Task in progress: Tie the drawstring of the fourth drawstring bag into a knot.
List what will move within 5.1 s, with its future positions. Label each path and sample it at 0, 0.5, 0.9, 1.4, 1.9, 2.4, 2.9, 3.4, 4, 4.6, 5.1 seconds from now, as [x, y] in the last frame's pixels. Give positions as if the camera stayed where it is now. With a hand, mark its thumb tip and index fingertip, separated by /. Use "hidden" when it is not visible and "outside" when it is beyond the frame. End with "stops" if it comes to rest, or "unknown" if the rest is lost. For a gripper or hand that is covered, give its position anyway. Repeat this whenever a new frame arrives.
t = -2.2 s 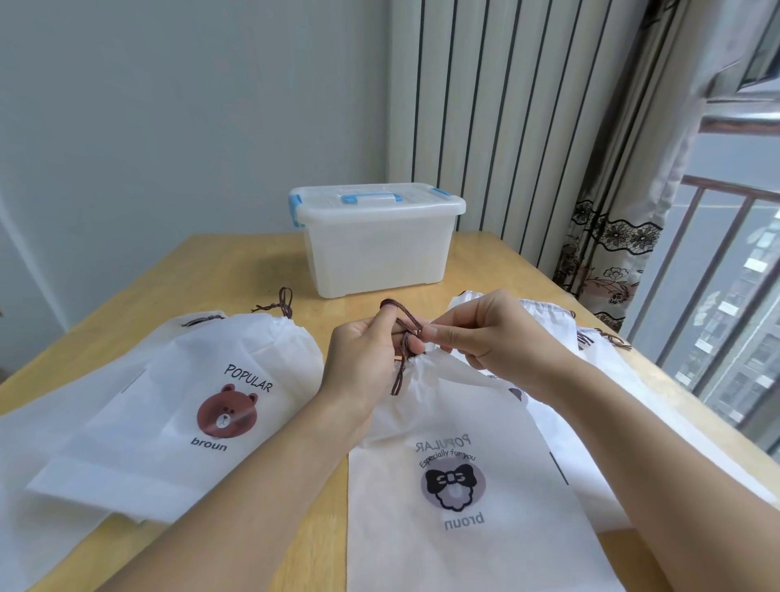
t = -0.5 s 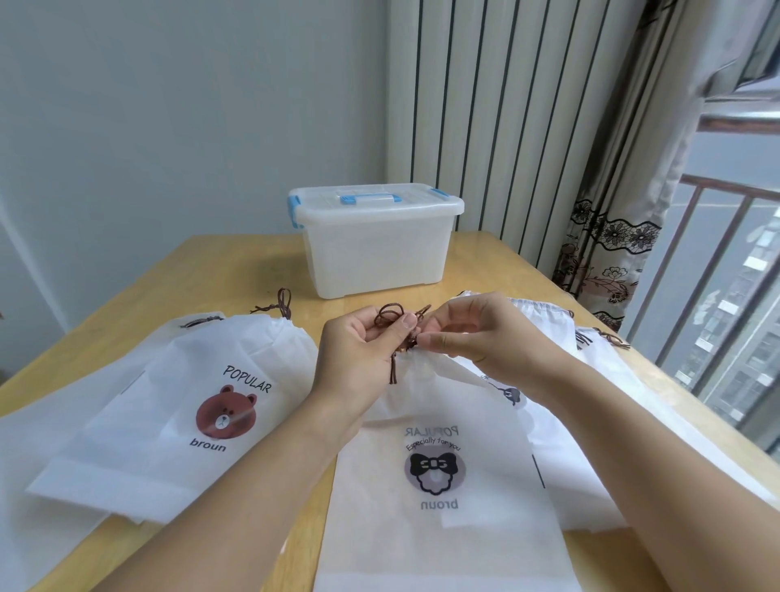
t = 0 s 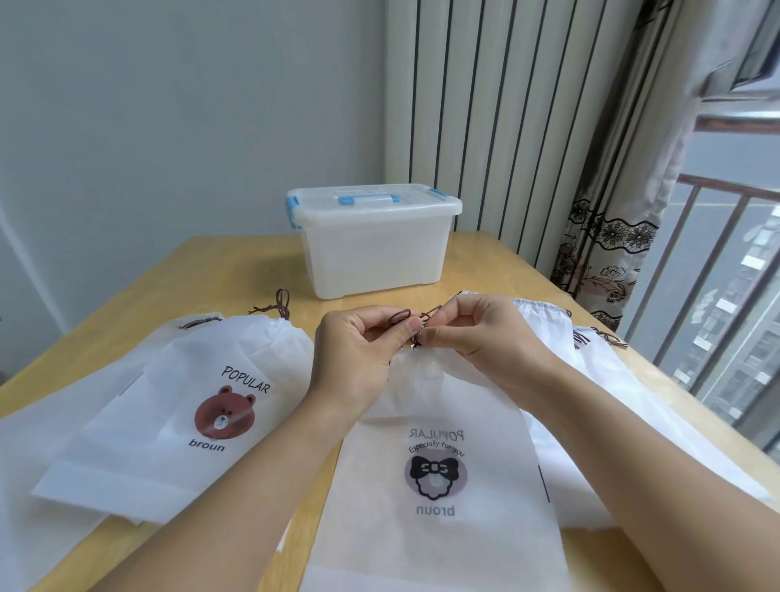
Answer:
white drawstring bag with black bow print: [435, 471] [412, 473] [404, 469] [413, 468] [413, 469] [411, 473] [413, 468] [416, 467] [407, 474] [401, 488] [430, 464]
left hand: [418, 321]/[419, 315] [421, 322]/[427, 316] [417, 321]/[422, 310] [421, 322]/[425, 313] [418, 323]/[419, 312] [421, 328]/[425, 318] [411, 325]/[414, 317] [418, 325]/[419, 313] [421, 328]/[425, 318] [432, 332]/[436, 319] [432, 332]/[434, 318]
right hand: [419, 341]/[429, 337] [417, 329]/[411, 319] [434, 329]/[413, 309] [429, 328]/[416, 303] [436, 334]/[430, 317] [442, 322]/[441, 324] [434, 339]/[417, 336] [418, 343]/[419, 337] [420, 343]/[436, 348] [434, 348]/[442, 352] [443, 290]/[430, 322]

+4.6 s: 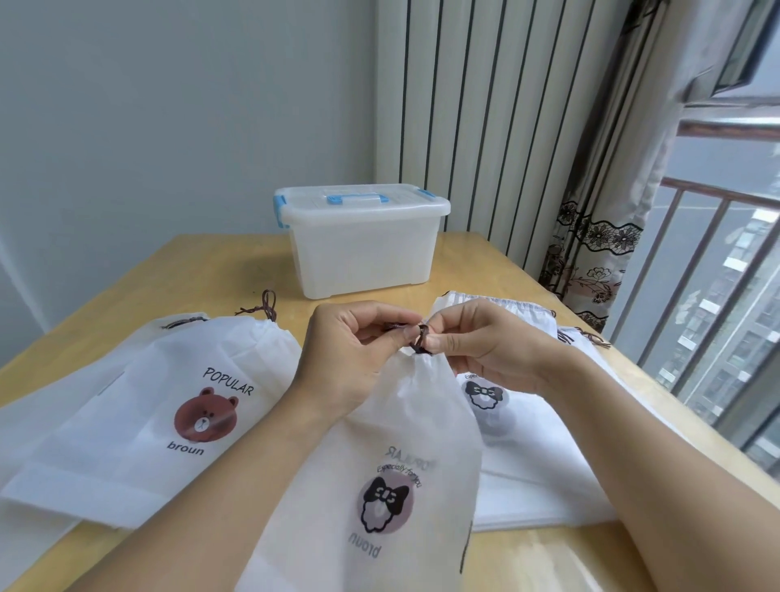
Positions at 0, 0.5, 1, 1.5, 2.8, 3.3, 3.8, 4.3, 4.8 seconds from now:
white drawstring bag with black bow print: [384, 488] [413, 464] [399, 469] [402, 472] [410, 467] [398, 475] [396, 470] [403, 471] [408, 466]
left hand: [417, 333]/[421, 320] [416, 333]/[418, 319] [412, 327]/[419, 314] [407, 335]/[421, 322] [416, 335]/[411, 324] [414, 336]/[407, 328] [416, 337]/[409, 329] [409, 331]/[394, 313] [403, 322]/[404, 312]
right hand: [418, 349]/[426, 352] [427, 290]/[414, 323] [435, 279]/[425, 307] [414, 314]/[403, 332] [423, 323]/[407, 329] [422, 330]/[396, 325] [422, 328]/[404, 332] [409, 339]/[408, 337] [412, 318]/[407, 334]

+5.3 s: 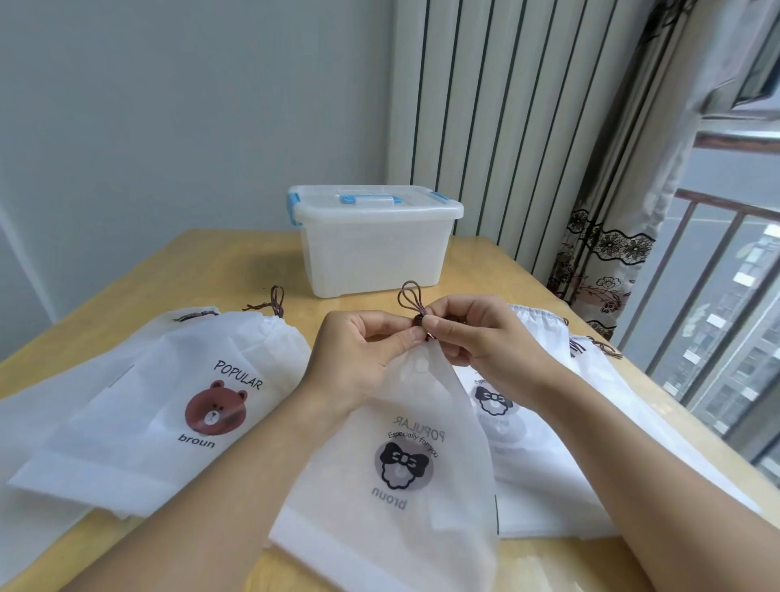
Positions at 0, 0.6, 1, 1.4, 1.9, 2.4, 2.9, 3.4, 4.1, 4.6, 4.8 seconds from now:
white drawstring bag with black bow print: [405, 460] [432, 447] [429, 442] [428, 456] [424, 457] [418, 461] [419, 449] [421, 453] [385, 473] [396, 481] [408, 470]
left hand: [421, 331]/[423, 326] [419, 319]/[437, 323] [425, 332]/[416, 332] [414, 328]/[416, 336] [414, 326]/[425, 307] [417, 330]/[432, 321] [406, 319]/[421, 329] [405, 325]/[418, 319] [422, 326]/[421, 302] [422, 343]/[433, 331] [418, 327]/[425, 324]
right hand: [426, 322]/[426, 336] [428, 317]/[430, 328] [426, 324]/[429, 335] [436, 319]/[447, 339] [429, 322]/[437, 338] [426, 326]/[429, 344] [425, 322]/[426, 326] [425, 324]/[418, 323] [433, 323]/[435, 336] [433, 343]/[427, 349] [436, 336]/[438, 338]

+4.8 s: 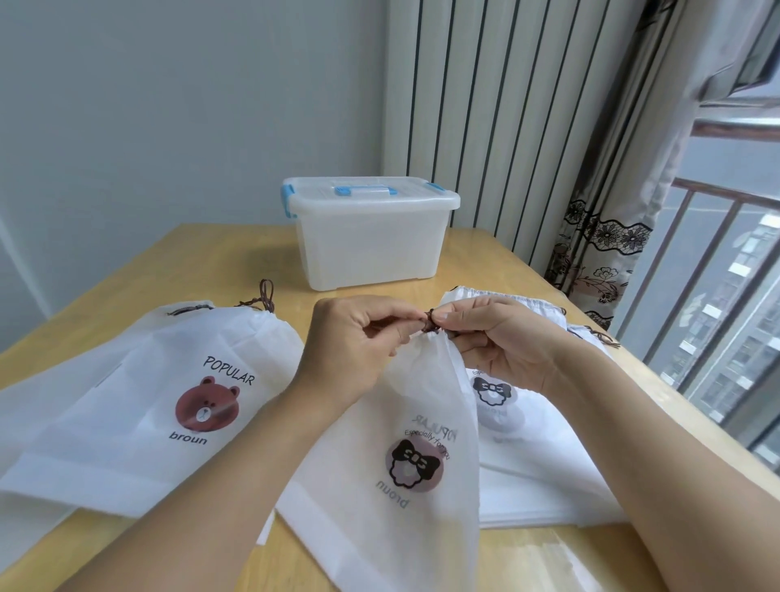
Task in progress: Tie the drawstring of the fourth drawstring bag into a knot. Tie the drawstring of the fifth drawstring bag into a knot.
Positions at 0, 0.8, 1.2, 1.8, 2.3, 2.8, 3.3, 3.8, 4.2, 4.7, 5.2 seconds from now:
white drawstring bag with black bow print: [405, 459] [381, 438] [430, 392] [223, 377] stops
white drawstring bag with black bow print: [495, 394] [495, 394] [495, 394] [493, 384] [466, 366] [420, 445] [426, 432] [434, 411] [430, 390] [432, 394] [434, 396]
left hand: [414, 318]/[422, 314] [379, 303]/[390, 306] [415, 339]/[415, 328] [459, 351]/[450, 322] [431, 279]/[417, 275] [399, 303]/[402, 301] [344, 267]/[350, 280] [301, 259]/[313, 264] [243, 220]/[266, 227] [418, 280]/[438, 301] [445, 291]/[445, 328]
right hand: [433, 326]/[435, 329] [406, 342]/[417, 345] [452, 285]/[432, 283] [473, 321]/[505, 295] [526, 251]/[534, 260] [443, 313]/[436, 317] [486, 296]/[485, 307] [529, 250]/[536, 284] [556, 243]/[576, 273] [431, 294]/[411, 280] [441, 298]/[416, 279]

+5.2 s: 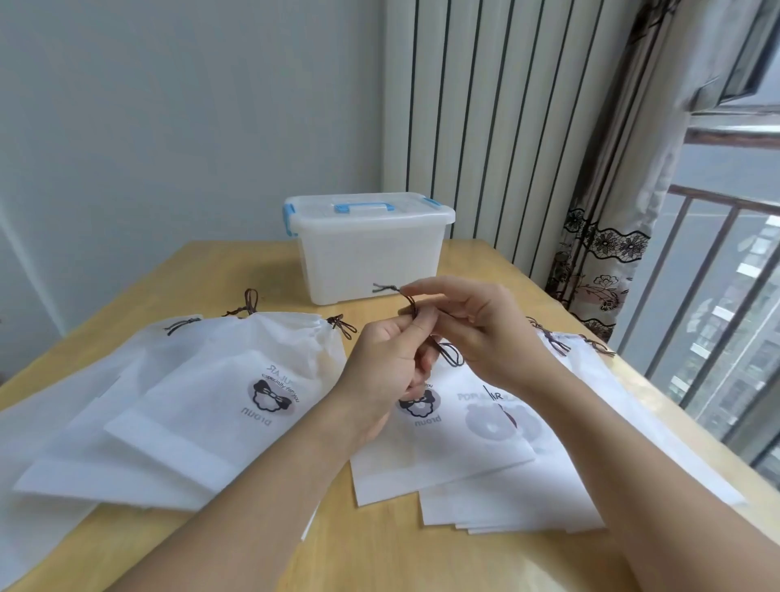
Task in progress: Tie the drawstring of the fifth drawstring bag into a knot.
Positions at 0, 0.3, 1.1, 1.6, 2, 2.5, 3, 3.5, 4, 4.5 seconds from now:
white drawstring bag with black bow print: [423, 408] [422, 408] [426, 407] [428, 409] [431, 414] [427, 416] [439, 463] [450, 474] [457, 466] [450, 474]
left hand: [435, 306]/[435, 342] [426, 318]/[445, 331] [388, 279]/[415, 288] [394, 278]/[419, 295] [361, 284]/[350, 306] [410, 351]/[389, 362] [420, 316]/[430, 332] [428, 313]/[430, 357] [427, 317]/[446, 326] [435, 332]/[435, 330]
right hand: [432, 313]/[408, 295] [437, 301]/[417, 276] [419, 327]/[438, 343] [465, 262]/[456, 280] [498, 267]/[485, 281] [440, 369]/[450, 368] [433, 340]/[462, 362] [425, 334]/[421, 321] [444, 308]/[447, 314] [427, 314]/[420, 318]

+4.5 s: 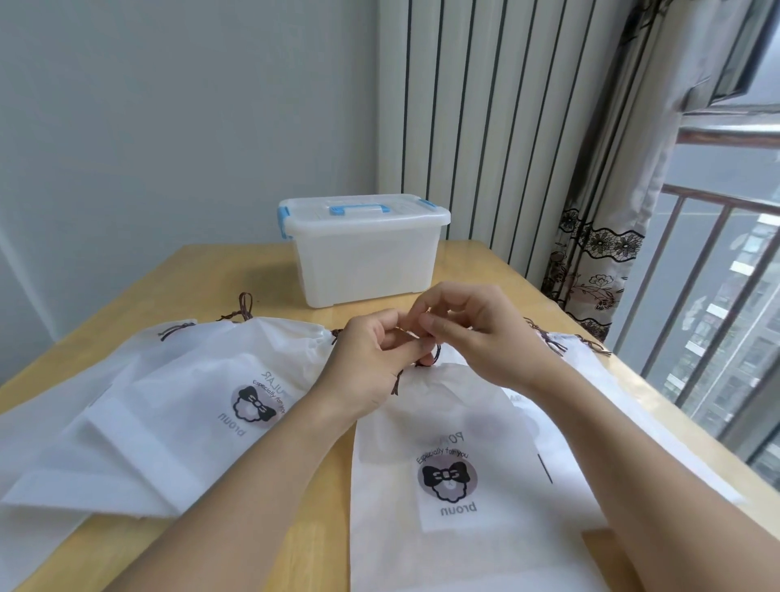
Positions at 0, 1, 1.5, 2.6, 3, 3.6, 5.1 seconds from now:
white drawstring bag with black bow print: [448, 477] [457, 465] [452, 456] [447, 470] [432, 461] [437, 465] [397, 481]
left hand: [431, 334]/[432, 332] [393, 317]/[417, 342] [393, 313]/[419, 325] [419, 326]/[420, 332] [401, 321]/[403, 312] [409, 321]/[409, 317] [419, 329]/[420, 317]
right hand: [423, 316]/[416, 320] [418, 321]/[419, 326] [412, 329]/[419, 338] [412, 334]/[421, 349] [428, 336]/[434, 338] [411, 341]/[420, 342] [424, 331]/[399, 347]

